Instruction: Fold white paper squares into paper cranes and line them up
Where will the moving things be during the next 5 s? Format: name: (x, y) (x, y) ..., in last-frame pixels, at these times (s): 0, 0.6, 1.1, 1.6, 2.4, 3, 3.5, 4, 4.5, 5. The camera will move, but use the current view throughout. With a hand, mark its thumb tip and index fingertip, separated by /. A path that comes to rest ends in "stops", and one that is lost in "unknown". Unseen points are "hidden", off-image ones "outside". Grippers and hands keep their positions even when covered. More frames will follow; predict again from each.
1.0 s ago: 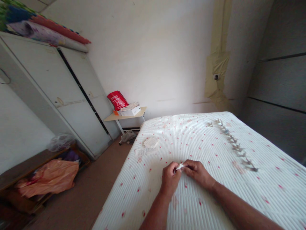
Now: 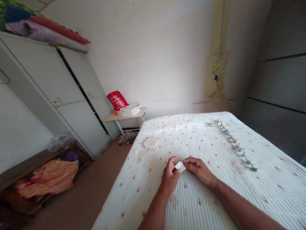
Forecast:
left hand: (179, 171)/(178, 159) (180, 174)/(181, 170) (181, 175)/(182, 171) (183, 175)/(180, 171) (181, 174)/(180, 167) (179, 174)/(180, 164) (179, 172)/(178, 163) (180, 173)/(181, 170) (179, 173)/(181, 169) (182, 178)/(185, 177)
right hand: (184, 164)/(183, 168) (185, 167)/(184, 170) (185, 168)/(185, 171) (184, 168)/(186, 172) (182, 171)/(184, 173) (187, 171)/(190, 176) (189, 171)/(189, 171) (189, 169)/(189, 172) (190, 171)/(189, 170) (186, 167)/(182, 167)

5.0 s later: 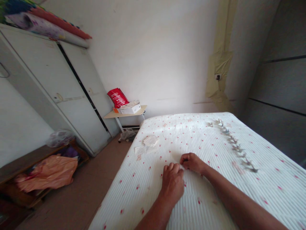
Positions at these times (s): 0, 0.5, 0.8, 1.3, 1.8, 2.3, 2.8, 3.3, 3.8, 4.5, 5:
left hand: (182, 176)/(184, 175) (180, 183)/(184, 175) (181, 182)/(184, 175) (181, 182)/(185, 177) (181, 182)/(185, 178) (181, 182)/(185, 178) (180, 182)/(185, 177) (181, 182)/(184, 179) (181, 182)/(185, 177) (182, 172)/(181, 167) (178, 170)/(180, 169)
right hand: (186, 165)/(181, 166) (182, 167)/(181, 167) (181, 168)/(182, 167) (180, 162)/(181, 163) (183, 164)/(181, 163) (186, 162)/(183, 162) (184, 169)/(183, 169) (189, 168)/(185, 169) (187, 164)/(183, 165) (186, 167)/(180, 166) (188, 166)/(188, 169)

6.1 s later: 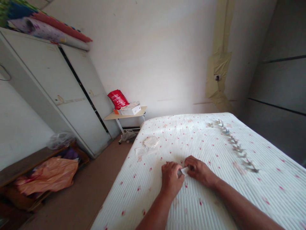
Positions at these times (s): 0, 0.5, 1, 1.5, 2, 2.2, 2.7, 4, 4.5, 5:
left hand: (181, 174)/(183, 171) (177, 171)/(180, 167) (175, 170)/(178, 165) (180, 172)/(184, 165) (182, 171)/(183, 167) (181, 172)/(184, 167) (179, 170)/(183, 168) (180, 172)/(182, 170) (179, 170)/(181, 169) (179, 173)/(181, 166)
right hand: (192, 172)/(186, 169) (187, 168)/(186, 165) (188, 166)/(183, 164) (185, 166)/(187, 168) (185, 168)/(187, 169) (186, 169)/(187, 169) (186, 172)/(187, 171) (188, 169)/(188, 174) (188, 172)/(185, 173) (185, 171)/(184, 174)

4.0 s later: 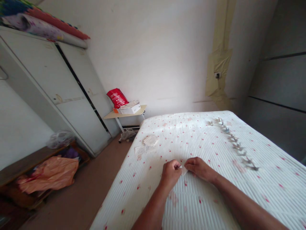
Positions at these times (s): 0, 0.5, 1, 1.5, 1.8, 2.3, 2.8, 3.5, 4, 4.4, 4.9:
left hand: (179, 170)/(181, 169) (178, 169)/(181, 168) (178, 171)/(180, 165) (178, 172)/(180, 173) (178, 173)/(182, 175) (181, 176)/(181, 179) (181, 177)/(182, 177) (178, 178)/(182, 176) (181, 179)/(184, 174) stops
right hand: (187, 167)/(188, 172) (188, 170)/(184, 171) (185, 169)/(183, 172) (185, 168)/(183, 171) (185, 167)/(184, 170) (184, 167)/(183, 169) stops

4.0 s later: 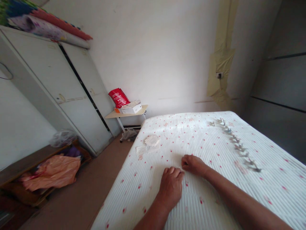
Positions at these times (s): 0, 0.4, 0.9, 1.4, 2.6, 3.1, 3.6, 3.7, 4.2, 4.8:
left hand: (183, 179)/(186, 175) (183, 179)/(185, 176) (182, 179)/(185, 176) (182, 179)/(184, 177) (183, 177)/(183, 179) (181, 181)/(183, 181) (173, 166)/(181, 165) (175, 166)/(183, 165) (178, 167)/(182, 169) (180, 172)/(181, 173)
right hand: (185, 166)/(185, 168) (186, 166)/(184, 167) (186, 168)/(185, 167) (187, 167)/(185, 168) (186, 167)/(184, 167) (186, 167)/(184, 167) (187, 167)/(186, 170) (188, 168)/(186, 169) (189, 169)/(189, 173) (186, 171)/(185, 174)

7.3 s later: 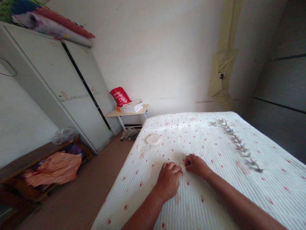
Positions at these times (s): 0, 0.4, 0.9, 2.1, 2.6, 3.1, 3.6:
left hand: (180, 177)/(184, 176) (180, 177)/(184, 177) (180, 177)/(184, 177) (180, 177)/(185, 175) (179, 177)/(185, 176) (179, 170)/(179, 167) (179, 170)/(179, 168)

